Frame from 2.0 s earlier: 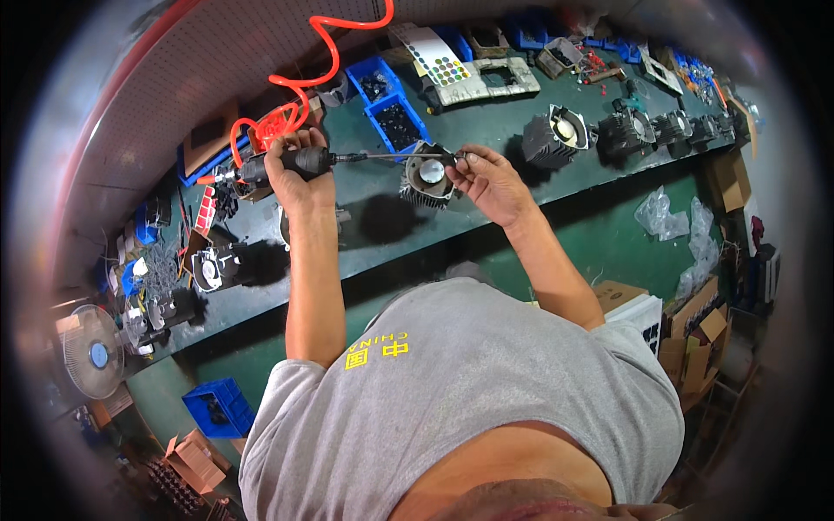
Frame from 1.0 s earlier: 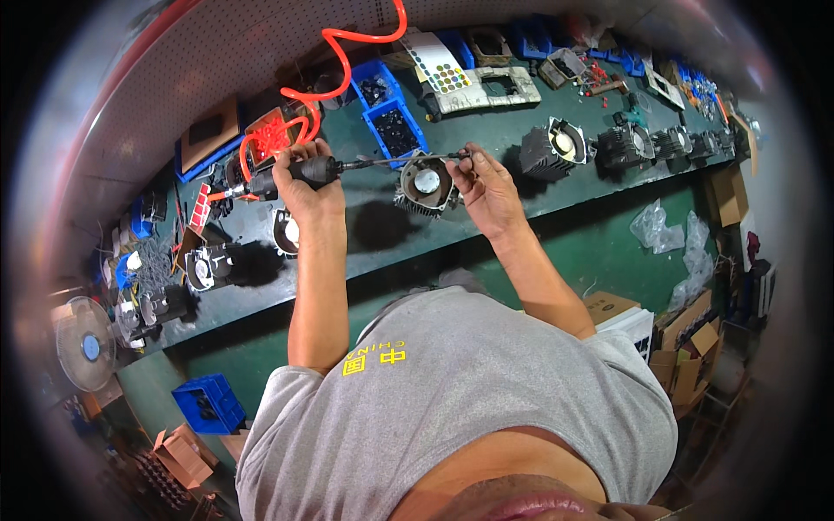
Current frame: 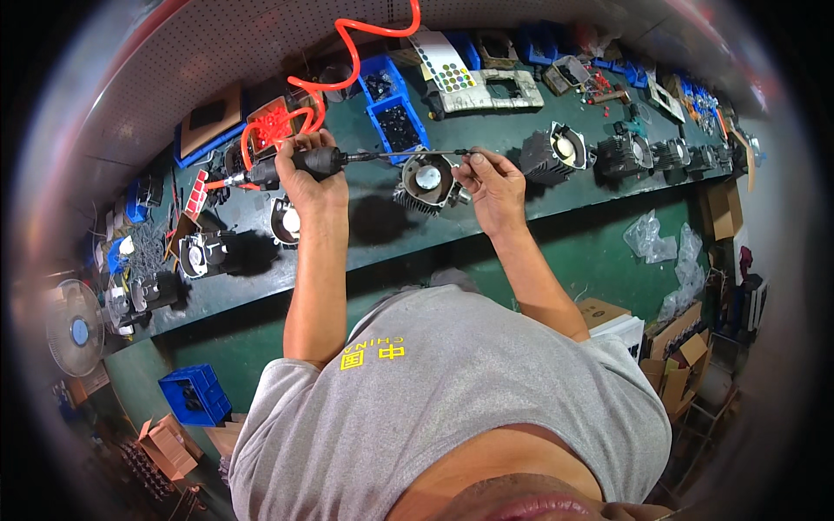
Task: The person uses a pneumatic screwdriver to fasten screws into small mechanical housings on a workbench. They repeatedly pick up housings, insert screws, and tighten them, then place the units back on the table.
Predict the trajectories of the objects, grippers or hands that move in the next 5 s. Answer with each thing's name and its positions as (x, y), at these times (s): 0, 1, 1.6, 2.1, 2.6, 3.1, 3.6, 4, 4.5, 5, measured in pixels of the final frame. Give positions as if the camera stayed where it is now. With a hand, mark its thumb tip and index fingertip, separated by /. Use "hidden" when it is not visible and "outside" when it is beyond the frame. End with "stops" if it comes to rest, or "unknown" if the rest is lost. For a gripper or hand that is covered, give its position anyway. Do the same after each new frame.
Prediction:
black pneumatic screwdriver with orange hose: (306, 163) (309, 166) (308, 166) (308, 164) (309, 165) (304, 137) (339, 132) (340, 132) (352, 123) (447, 95)
left hand: (289, 138)/(296, 145) (291, 141)/(299, 145) (291, 139)/(299, 144) (289, 140)/(299, 142) (291, 139)/(300, 143) (304, 110)/(304, 108) (358, 113)/(350, 109) (357, 115)/(350, 110) (377, 108)/(367, 102) (479, 113)/(473, 89)
right hand: (478, 158)/(472, 151) (476, 161)/(475, 150) (483, 163)/(478, 151) (481, 160)/(478, 149) (479, 162)/(473, 153) (448, 165)/(441, 151) (444, 175)/(435, 153) (442, 174)/(442, 156) (448, 189)/(459, 166) (447, 190)/(457, 165)

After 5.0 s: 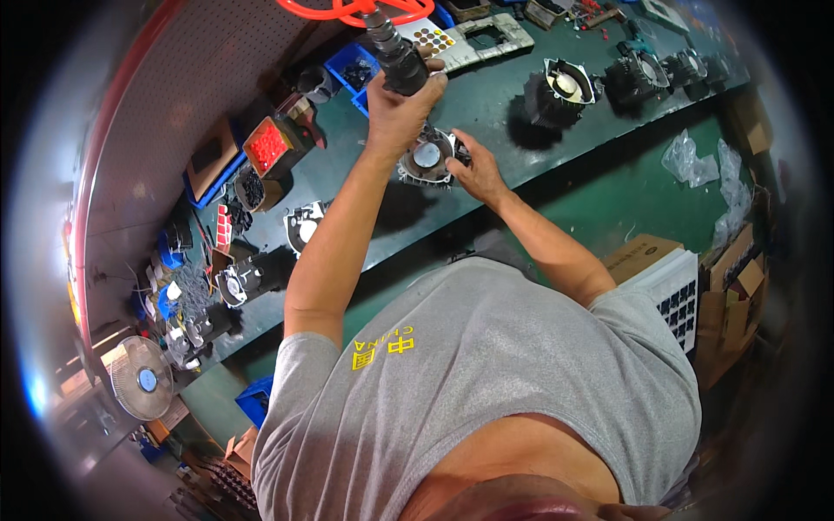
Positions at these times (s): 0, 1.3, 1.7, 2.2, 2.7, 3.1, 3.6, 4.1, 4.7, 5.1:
black pneumatic screwdriver with orange hose: (404, 70) (412, 71) (412, 73) (410, 69) (414, 74) (342, 97) (322, 145) (333, 141) (380, 96) (367, 100)
left hand: (445, 78)/(431, 55) (449, 81)/(446, 82) (452, 86)/(444, 85) (448, 82)/(446, 82) (455, 89)/(447, 83) (392, 92)/(386, 82) (358, 128)/(351, 121) (367, 127)/(358, 120) (416, 109)/(413, 99) (408, 110)/(402, 102)

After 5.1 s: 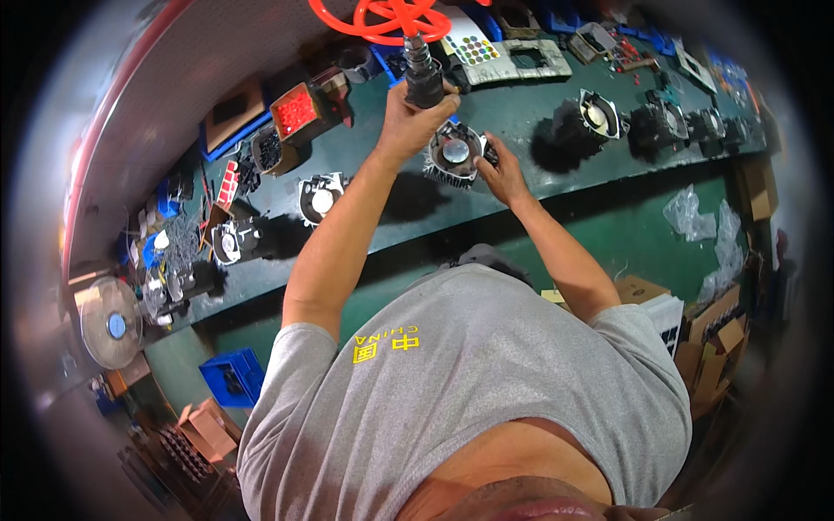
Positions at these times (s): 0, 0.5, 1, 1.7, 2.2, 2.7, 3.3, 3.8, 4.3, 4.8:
black pneumatic screwdriver with orange hose: (424, 82) (262, 149) (243, 185) (277, 143) (274, 152) (275, 149) (283, 138) (270, 138) (242, 144) (204, 164)
finned metal cylinder housing: (455, 154) (441, 157) (368, 174) stops
left hand: (459, 102)/(456, 93) (304, 137)/(297, 128) (269, 167)/(265, 162) (304, 152)/(303, 143) (304, 153)/(301, 148) (305, 150)/(298, 140) (263, 153)/(255, 159) (286, 140)/(284, 130) (272, 133)/(271, 128) (230, 147)/(228, 143)
right hand: (478, 159)/(485, 136) (477, 156)/(483, 134) (352, 201)/(360, 165) (358, 196)/(361, 168) (350, 199)/(354, 171) (320, 189)/(324, 155) (301, 177)/(297, 160) (306, 183)/(302, 160) (350, 183)/(348, 163) (343, 183)/(332, 173)

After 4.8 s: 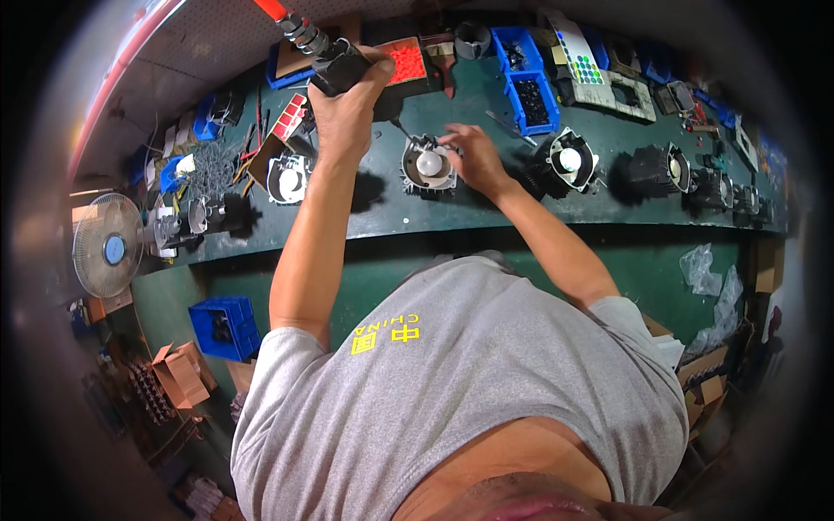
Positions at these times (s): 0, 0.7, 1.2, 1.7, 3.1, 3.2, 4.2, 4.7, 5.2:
black pneumatic screwdriver with orange hose: (343, 70) (341, 118) (341, 123) (379, 130) (278, 174) (274, 182) (249, 214) (226, 198) (221, 141)
small black screw: hidden hidden hidden hidden hidden hidden hidden (270, 131) (384, 137)
left hand: (388, 64)/(388, 59) (376, 115)/(376, 106) (370, 116)/(374, 106) (357, 139)/(362, 154) (287, 185)/(279, 166) (282, 194)/(273, 173) (254, 220)/(250, 205) (242, 203)/(240, 189) (234, 134)/(232, 119)
right hand: (451, 152)/(442, 139) (442, 154)/(439, 148) (382, 159)/(382, 161) (406, 159)/(404, 165) (293, 158)/(292, 153) (286, 156)/(284, 150) (289, 162)/(288, 160) (275, 128)/(275, 128) (391, 140)/(392, 134)

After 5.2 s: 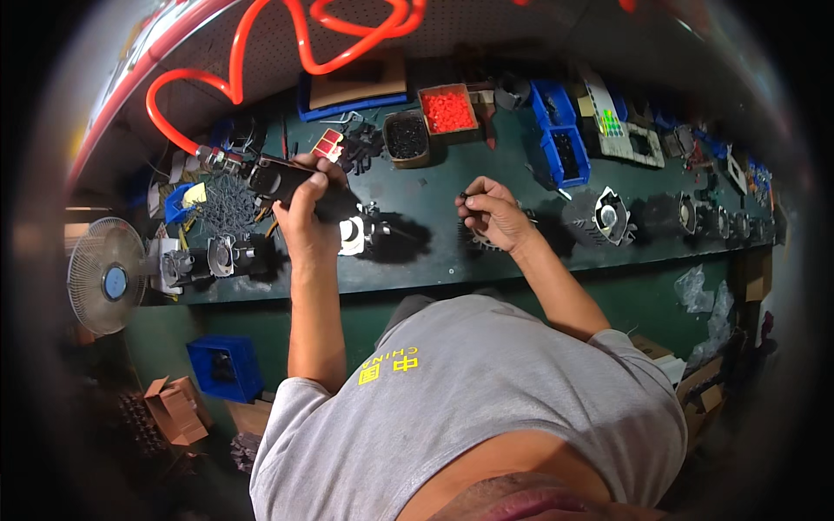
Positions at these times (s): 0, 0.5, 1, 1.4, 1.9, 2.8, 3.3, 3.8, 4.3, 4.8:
black pneumatic screwdriver with orange hose: (297, 185) (381, 180) (386, 179) (343, 191) (321, 183) (355, 165) (348, 175) (355, 170) (358, 174) (348, 166)
small black screw: (463, 197) (518, 207) (526, 200) (489, 204) (485, 199) hidden hidden hidden hidden hidden
left hand: (319, 179)/(311, 160) (372, 152)/(366, 146) (379, 153)/(375, 143) (327, 167)/(331, 164) (302, 161)/(307, 159) (340, 137)/(346, 139) (334, 145)/(338, 146) (338, 144)/(341, 143) (351, 148)/(348, 149) (335, 142)/(338, 143)
right hand: (471, 200)/(471, 194) (524, 209)/(516, 201) (534, 205)/(526, 196) (500, 202)/(490, 201) (483, 175)/(476, 186) (535, 168)/(532, 163) (555, 154)/(554, 154) (561, 156)/(561, 156) (563, 150)/(565, 150) (559, 129)/(562, 136)

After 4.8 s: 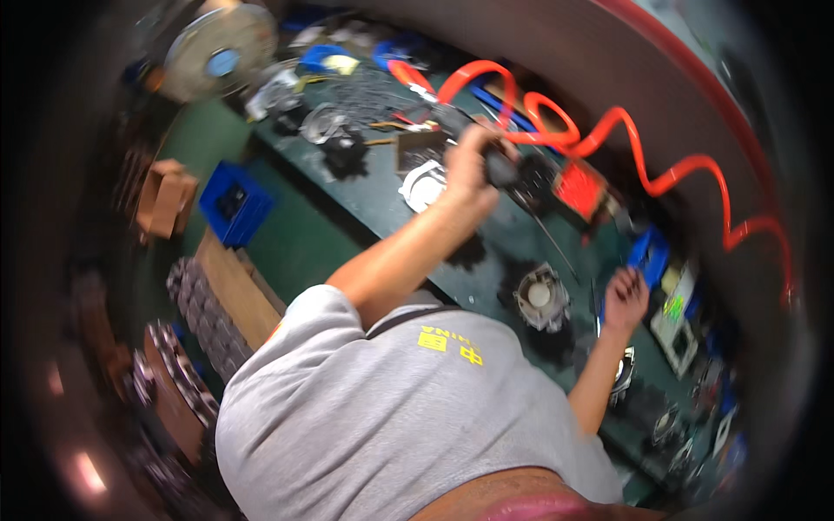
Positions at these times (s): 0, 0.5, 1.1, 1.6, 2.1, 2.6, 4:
small black screw: hidden (596, 276) (583, 274) (582, 274) (576, 280) stops
left hand: (495, 131)/(496, 134) (486, 117)/(489, 119) (495, 122)/(497, 125) (504, 126)/(506, 126) (498, 130)/(499, 127) (494, 132)/(493, 130) (500, 138)/(501, 136)
right hand: (641, 274)/(638, 280) (600, 282)/(600, 273) (586, 283)/(587, 273) (587, 284)/(586, 275) (582, 288)/(580, 280) stops

